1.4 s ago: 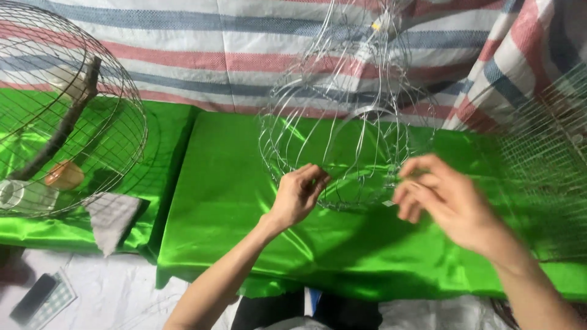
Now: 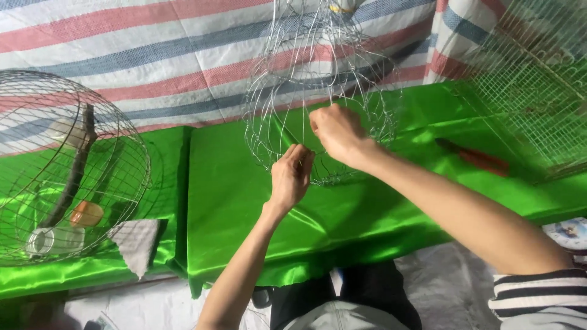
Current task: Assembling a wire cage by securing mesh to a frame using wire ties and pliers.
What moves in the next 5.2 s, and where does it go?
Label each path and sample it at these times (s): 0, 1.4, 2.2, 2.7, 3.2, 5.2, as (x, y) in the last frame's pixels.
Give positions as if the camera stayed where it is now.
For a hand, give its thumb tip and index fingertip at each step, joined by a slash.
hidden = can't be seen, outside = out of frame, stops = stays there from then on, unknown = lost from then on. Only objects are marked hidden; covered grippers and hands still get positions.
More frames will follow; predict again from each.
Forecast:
silver wire cage frame: (321, 96) (319, 98) (318, 99) (317, 102) (320, 105) (320, 82)
left hand: (312, 156)/(310, 162) (317, 158)/(318, 158) (316, 153)/(320, 155) (318, 152)/(321, 155) (317, 147)/(318, 158) (328, 146)/(329, 146)
right hand: (325, 134)/(320, 138) (313, 178)/(311, 177) (319, 177)/(318, 188) (317, 242)/(318, 245) (313, 302)/(323, 307) outside

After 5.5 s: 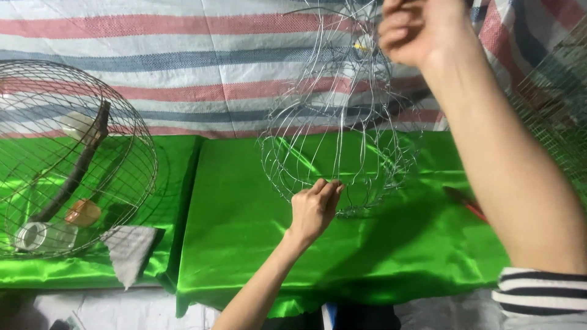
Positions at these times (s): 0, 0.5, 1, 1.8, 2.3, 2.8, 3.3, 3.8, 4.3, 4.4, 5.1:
silver wire cage frame: (341, 124) (344, 127) (342, 129) (343, 131) (340, 134) stops
left hand: (341, 187)/(340, 185) (347, 187)/(345, 185) (345, 187)/(344, 186) (322, 199)/(324, 195) (324, 221)/(326, 216) (332, 220)/(324, 204) (334, 227)/(327, 214) (317, 222)/(330, 200) (325, 214)/(332, 210) (326, 214)/(331, 210) (324, 198)/(319, 188)
right hand: outside (338, 139)/(351, 120) (352, 127)/(347, 124) (352, 107)/(355, 109) (352, 104)/(351, 104) stops

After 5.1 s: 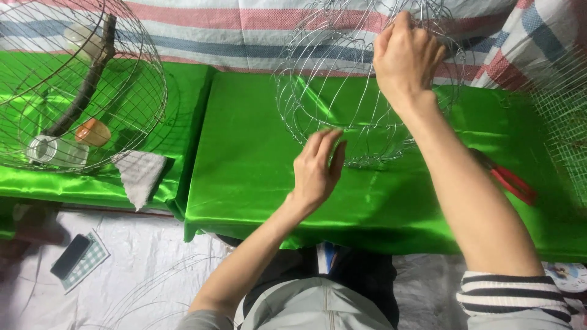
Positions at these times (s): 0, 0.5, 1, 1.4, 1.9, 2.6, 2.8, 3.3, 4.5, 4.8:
left hand: (343, 142)/(341, 130) (361, 134)/(355, 109) (354, 130)/(360, 116) (342, 115)/(347, 108) (373, 111)/(362, 85) (376, 105)/(370, 102) (375, 102)/(371, 102) (379, 105)/(366, 93) (376, 12)/(382, 24) (376, 10)/(375, 24)
right hand: (393, 31)/(391, 37) (389, 33)/(392, 34) (387, 30)/(389, 33) (382, 28)/(384, 37) (385, 28)/(387, 37) (381, 31)/(387, 48) (378, 33)/(387, 25) (383, 30)/(383, 44) (385, 35)/(389, 33) (399, 36)/(385, 45)

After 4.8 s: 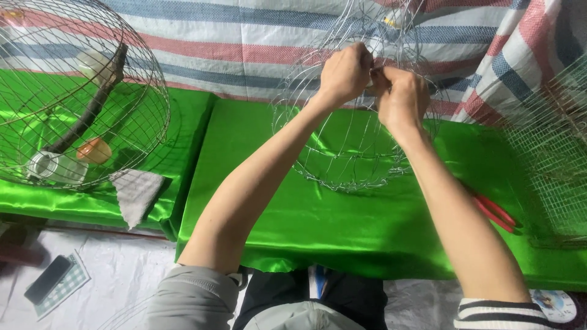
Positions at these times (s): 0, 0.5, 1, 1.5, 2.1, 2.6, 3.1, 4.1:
left hand: (366, 54)/(365, 66) (374, 73)/(377, 67) (382, 97)/(359, 110) (374, 107)/(366, 117) (369, 84)/(367, 98) (376, 84)/(355, 60) (374, 82)/(364, 83) (373, 87)/(369, 87)
right hand: (387, 77)/(374, 84) (388, 78)/(377, 79) (371, 76)/(375, 84) (366, 78)/(374, 87) (384, 82)/(386, 98) (383, 80)/(374, 81) (390, 78)/(378, 86) (404, 82)/(388, 73)

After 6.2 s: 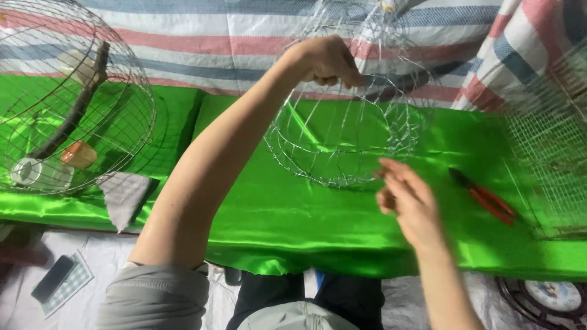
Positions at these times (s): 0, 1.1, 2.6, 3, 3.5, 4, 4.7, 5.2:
silver wire cage frame: (350, 93) (349, 96) (346, 97) (343, 97) (344, 93) (342, 97) (335, 97) (340, 92)
left hand: (362, 86)/(354, 90) (365, 84)/(353, 91) (347, 79)/(353, 84) (351, 81)/(350, 76) (354, 64)/(348, 75) (303, 95)/(311, 92) (263, 116)/(254, 113) (266, 115)/(271, 109)
right hand: (391, 184)/(381, 167) (346, 156)/(336, 149) (364, 173)/(354, 163) (367, 99)/(360, 70) (365, 86)/(357, 69) (350, 87)/(354, 92) (351, 91)/(358, 92) (355, 83)/(361, 84)

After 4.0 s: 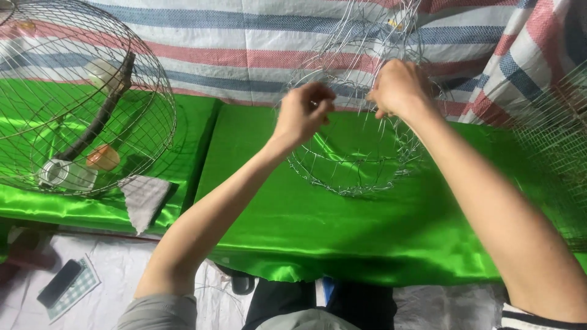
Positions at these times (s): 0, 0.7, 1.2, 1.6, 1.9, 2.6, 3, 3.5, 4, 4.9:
silver wire cage frame: (362, 105) (356, 105) (360, 100) (344, 107) (332, 119) (327, 128) (328, 132) (340, 129) (336, 131) (326, 132)
left hand: (326, 102)/(334, 100) (282, 122)/(272, 119) (286, 121)/(290, 116) (273, 148)/(278, 141) (255, 164)/(263, 155) (234, 155)/(237, 145) (335, 144)/(342, 134) (328, 140)/(350, 118) (319, 134)/(343, 118) (315, 91)/(322, 93)
right hand: (371, 95)/(374, 100) (371, 99)/(378, 100) (376, 92)/(381, 93) (365, 121)/(367, 116) (357, 134)/(359, 130) (357, 147)/(360, 141) (358, 149)/(358, 144) (365, 145)/(358, 139) (362, 146)/(353, 143) (351, 138)/(351, 134)

